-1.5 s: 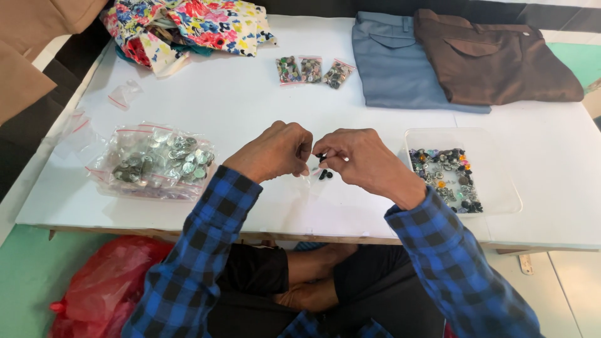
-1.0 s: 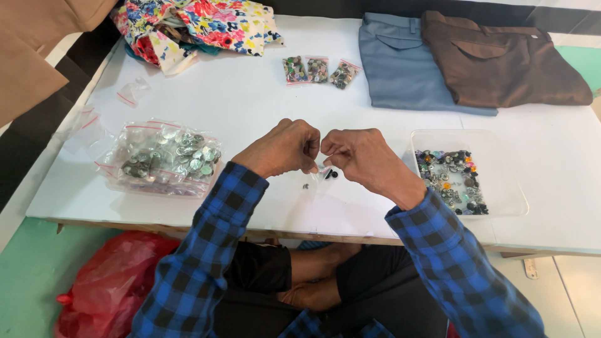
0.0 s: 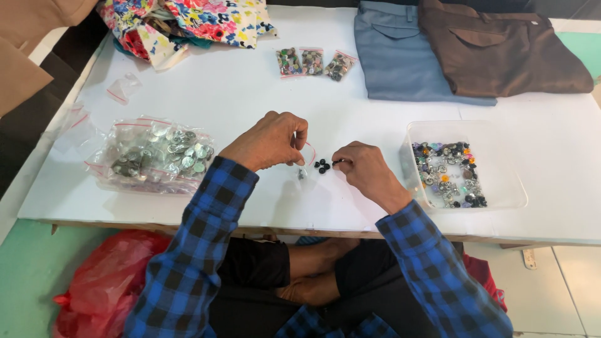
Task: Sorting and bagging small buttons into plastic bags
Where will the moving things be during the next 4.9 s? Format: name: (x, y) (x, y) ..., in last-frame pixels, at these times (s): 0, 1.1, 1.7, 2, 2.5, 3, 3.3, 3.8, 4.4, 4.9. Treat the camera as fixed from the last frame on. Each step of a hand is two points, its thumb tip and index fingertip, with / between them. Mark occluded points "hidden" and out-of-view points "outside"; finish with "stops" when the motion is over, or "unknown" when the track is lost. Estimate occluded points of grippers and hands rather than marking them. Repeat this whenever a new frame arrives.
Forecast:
small clear zip bag: (304, 165) (302, 167) (304, 168) (309, 171) (304, 167) (304, 167) (311, 170) (318, 160) (324, 149) (317, 137)
bunch of small black buttons: (321, 164) (321, 164) (330, 145) (312, 146) hidden hidden hidden hidden hidden hidden
bunch of small black buttons: (323, 170) (323, 170) (323, 170) (323, 170) (323, 170) (328, 158) (313, 151) hidden hidden hidden
left hand: (301, 162)/(299, 153) (297, 165)/(300, 134) (295, 164)/(299, 135) (302, 164)/(306, 134) (299, 167)/(301, 134) (297, 167)/(298, 135) (301, 163)/(305, 135) (312, 148)/(313, 131) (322, 136)/(312, 135) (295, 118)/(300, 134)
right hand: (339, 164)/(332, 161) (334, 156)/(325, 150) (334, 150)/(327, 140) (319, 150)/(308, 140) (326, 166)/(318, 156) (332, 159)/(326, 155) (318, 148)/(309, 145) (311, 168)/(321, 119) (319, 147)/(321, 124) (324, 141)/(324, 140)

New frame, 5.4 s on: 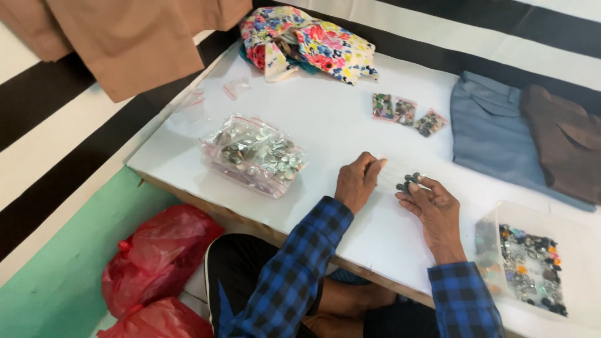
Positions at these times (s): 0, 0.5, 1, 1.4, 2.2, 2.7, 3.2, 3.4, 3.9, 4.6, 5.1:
small clear zip bag: (398, 178) (329, 164) (267, 151) (266, 150) (261, 151) stops
left hand: (384, 163)/(377, 171) (306, 176)/(305, 187) (252, 160)/(246, 178) (258, 156)/(247, 178) (526, 242)/(539, 239) (491, 232)/(517, 225) (499, 229)/(498, 237) (500, 234)/(502, 237) (500, 237)/(504, 237) (511, 230)/(503, 234) (500, 234)/(502, 240)
right hand: (411, 187)/(411, 181) (347, 153)/(353, 141) (275, 135)/(274, 127) (274, 131)/(277, 123) (551, 222)/(544, 233) (530, 262)/(523, 258) (560, 261)/(548, 256) (570, 255)/(561, 246) (548, 259)/(540, 254) (536, 256)/(526, 253) (543, 260)/(536, 261)

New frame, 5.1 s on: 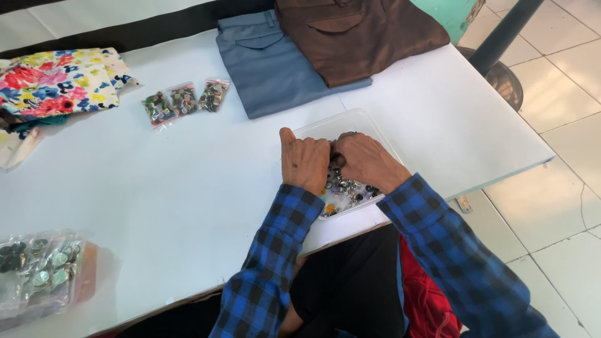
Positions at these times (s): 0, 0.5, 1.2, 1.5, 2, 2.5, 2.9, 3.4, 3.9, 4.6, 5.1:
bunch of small black buttons: hidden (315, 136) (214, 212) (217, 211) (222, 211) stops
left hand: (313, 159)/(316, 162) (316, 143)/(312, 138) (213, 218)/(210, 215) (215, 218)/(212, 211) (216, 218)/(201, 201) (298, 176)/(303, 170) (300, 167)/(305, 161) (301, 163)/(304, 165) (309, 156)/(313, 162) (323, 156)/(324, 157) (237, 187)/(232, 181)
right hand: (344, 161)/(342, 164) (324, 135)/(314, 130) (219, 209)/(214, 207) (222, 211)/(213, 204) (224, 231)/(216, 218) (316, 172)/(315, 177) (335, 169)/(334, 173) (328, 162)/(331, 168) (359, 165)/(359, 172) (337, 154)/(333, 157) (242, 186)/(240, 184)

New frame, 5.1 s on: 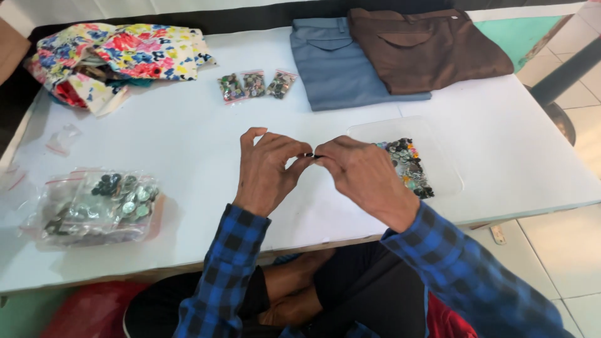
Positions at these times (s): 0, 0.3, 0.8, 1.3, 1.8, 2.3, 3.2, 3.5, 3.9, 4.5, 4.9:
bunch of small black buttons: (313, 155) (275, 187) (282, 190) (282, 190) (282, 190) (282, 190) hidden hidden hidden hidden hidden
bunch of small black buttons: hidden hidden hidden hidden hidden hidden (343, 142) (280, 190) (274, 190) (273, 184) (275, 183)
left hand: (312, 159)/(311, 153) (274, 193)/(274, 188) (297, 184)/(294, 172) (360, 144)/(365, 145) (365, 149)/(369, 154) (380, 146)/(379, 154) (344, 147)/(343, 143) (270, 197)/(271, 190) (271, 196)/(268, 186) (271, 197)/(269, 183) (271, 196)/(266, 179)
right hand: (321, 157)/(318, 156) (285, 187)/(282, 187) (311, 183)/(310, 181) (365, 158)/(366, 159) (408, 149)/(405, 153) (407, 156)/(411, 162) (351, 145)/(342, 132) (286, 193)/(280, 190) (281, 193)/(276, 181) (282, 192)/(275, 179) (287, 188)/(281, 173)

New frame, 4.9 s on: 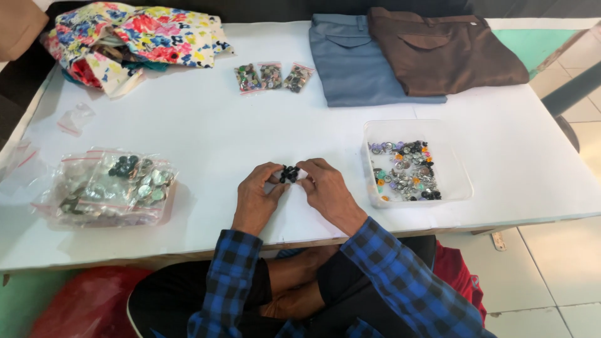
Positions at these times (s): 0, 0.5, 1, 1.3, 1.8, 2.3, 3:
left hand: (288, 185)/(283, 168) (376, 161)/(383, 159) (401, 149)/(413, 147) (400, 153)/(406, 150) (398, 149)/(398, 152) (402, 148)/(401, 151) (397, 128)/(393, 131)
right hand: (303, 178)/(298, 164) (410, 144)/(402, 145) (423, 156)/(421, 153) (421, 159)/(418, 157) (428, 158)/(419, 150) (422, 153)/(420, 154) (408, 121)/(406, 114)

